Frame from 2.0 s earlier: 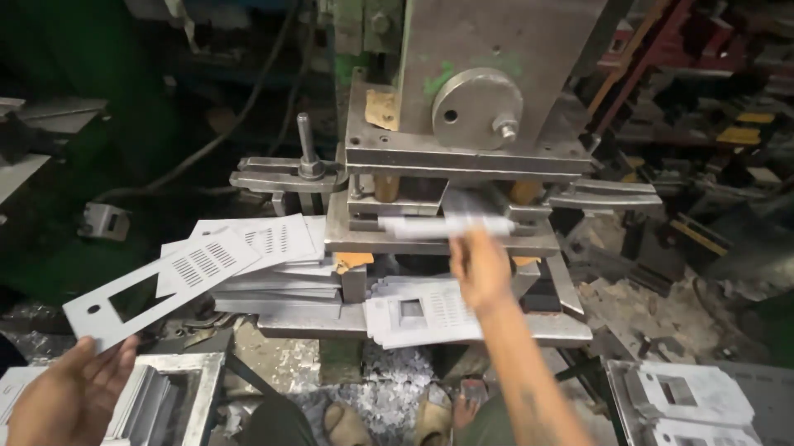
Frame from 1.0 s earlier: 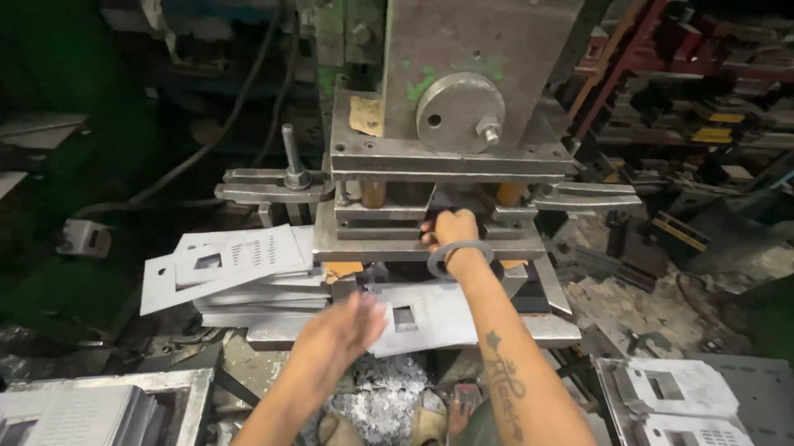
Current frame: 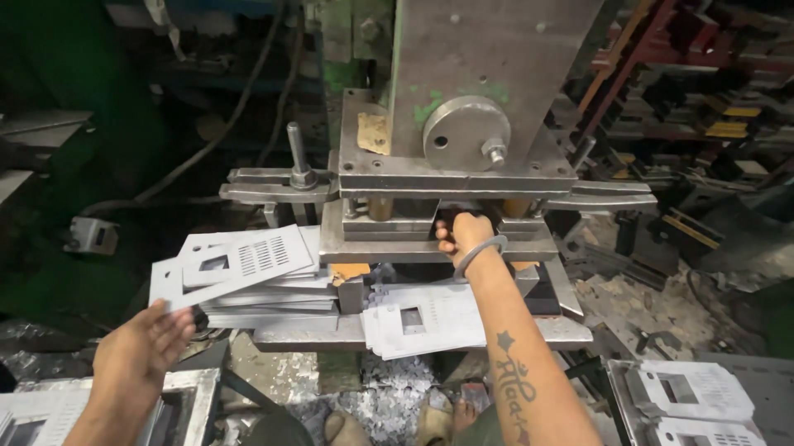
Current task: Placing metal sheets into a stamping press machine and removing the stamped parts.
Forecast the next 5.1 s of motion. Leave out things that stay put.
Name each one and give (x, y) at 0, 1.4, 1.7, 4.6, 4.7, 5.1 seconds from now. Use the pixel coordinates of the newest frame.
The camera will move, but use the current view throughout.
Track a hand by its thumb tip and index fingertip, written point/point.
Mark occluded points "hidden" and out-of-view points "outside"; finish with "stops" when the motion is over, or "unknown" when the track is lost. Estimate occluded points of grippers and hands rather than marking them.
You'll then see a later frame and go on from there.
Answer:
grey slotted metal sheet: (459, 212) (425, 321) stops
grey slotted metal sheet: (232, 265) (478, 219) (476, 223) (466, 204) stops
left hand: (156, 305)/(169, 307) (365, 322)/(384, 321) (291, 399)/(302, 396) unknown
right hand: (456, 221)/(448, 215) (438, 212)/(422, 221) (466, 231)/(448, 237) (451, 219)/(446, 215) stops

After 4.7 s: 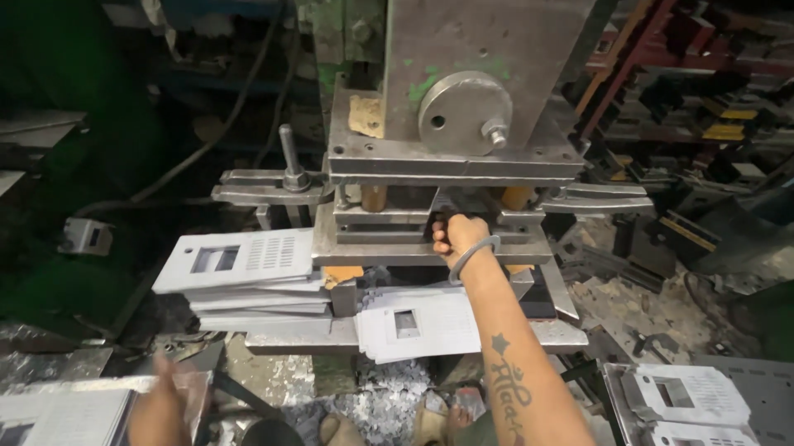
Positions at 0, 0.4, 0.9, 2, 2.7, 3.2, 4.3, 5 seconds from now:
grey slotted metal sheet: (462, 206) (459, 206) (458, 212) (424, 324) (422, 322) (422, 322) (422, 322) hidden
grey slotted metal sheet: (236, 259) (236, 259) (235, 262) (384, 269) (466, 206) (469, 206) (435, 245) (424, 320)
grey slotted metal sheet: hidden hidden hidden (246, 267) (246, 267) (246, 267) (209, 277) (427, 259)
left hand: (144, 339)/(176, 354) (153, 284)/(154, 283) (162, 291)/(170, 300) (292, 290)/(315, 292) (294, 392)/(310, 381) unknown
right hand: (449, 223)/(443, 217) (447, 218)/(443, 218) (449, 222)/(443, 217) (430, 334)/(420, 328) (455, 214)/(447, 216) (459, 224)/(452, 217) (456, 274)/(450, 279) (440, 319)/(426, 310)

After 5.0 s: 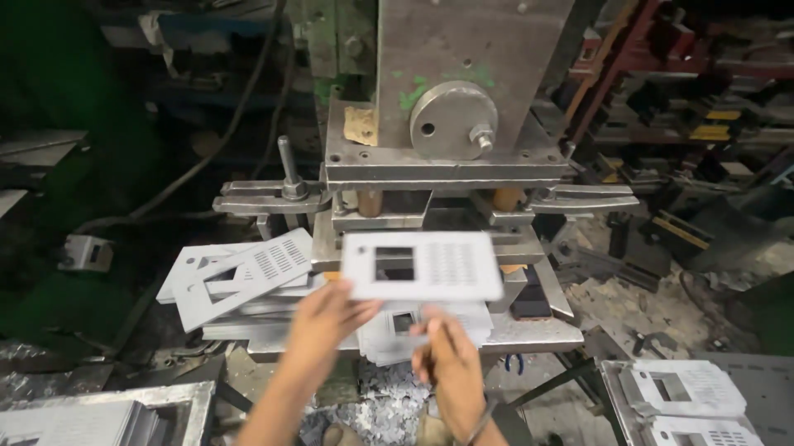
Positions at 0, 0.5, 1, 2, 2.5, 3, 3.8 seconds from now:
grey slotted metal sheet: (419, 265) (457, 208) (457, 209) (447, 213) (419, 317) stops
grey slotted metal sheet: (243, 278) (243, 278) (243, 278) (242, 275) (195, 254) (229, 276) (351, 276)
left hand: (338, 282)/(358, 284) (320, 373)/(335, 375) (188, 399)/(211, 395) (178, 302)/(195, 318) (90, 274)/(115, 281) (160, 317)/(177, 326) (253, 300)/(277, 303)
right hand: (434, 324)/(421, 316) (439, 226)/(429, 233) (445, 226)/(438, 225) (442, 223)/(436, 223) (458, 342)/(441, 352) (445, 377)/(432, 391) (424, 365)/(408, 362)

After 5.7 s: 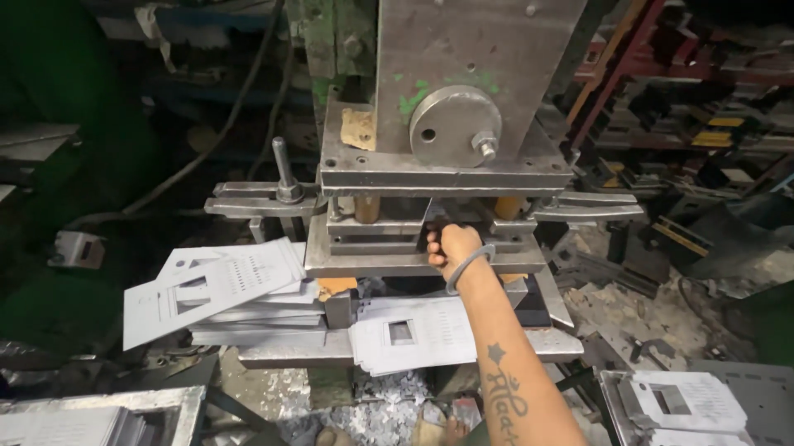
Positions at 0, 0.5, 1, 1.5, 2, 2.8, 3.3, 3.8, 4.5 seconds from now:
grey slotted metal sheet: (454, 214) (453, 213) (448, 214) (446, 216) (415, 321) (412, 329) stops
grey slotted metal sheet: (213, 292) (213, 292) (213, 292) (217, 285) (214, 281) (416, 253) (453, 213) (452, 212) (446, 219)
right hand: (438, 226)/(432, 228) (437, 222)/(431, 225) (438, 229)/(430, 224) (441, 229)/(436, 228) (444, 359)/(435, 378) (426, 292)/(415, 279) (438, 219)/(430, 231) (443, 229)/(436, 225) (440, 232)/(435, 227)

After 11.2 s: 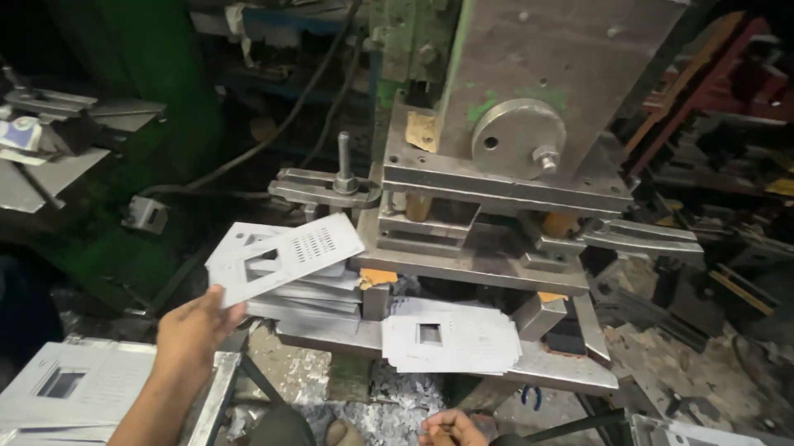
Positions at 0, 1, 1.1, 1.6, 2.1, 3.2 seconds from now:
grey slotted metal sheet: (285, 259) (464, 266) (475, 259) (514, 233) (508, 228) (477, 262)
grey slotted metal sheet: hidden (284, 274) (284, 274) (284, 274) (284, 274) (265, 285)
left hand: (211, 288)/(226, 299) (385, 277)/(402, 289) (398, 280)/(414, 293) (415, 291)/(423, 292) (336, 374)/(346, 375) (192, 311)/(204, 310)
right hand: (437, 426)/(437, 422) (469, 315)/(456, 307) (486, 304)/(471, 305) (497, 245)/(487, 248) (492, 244)/(489, 238) (505, 279)/(496, 284)

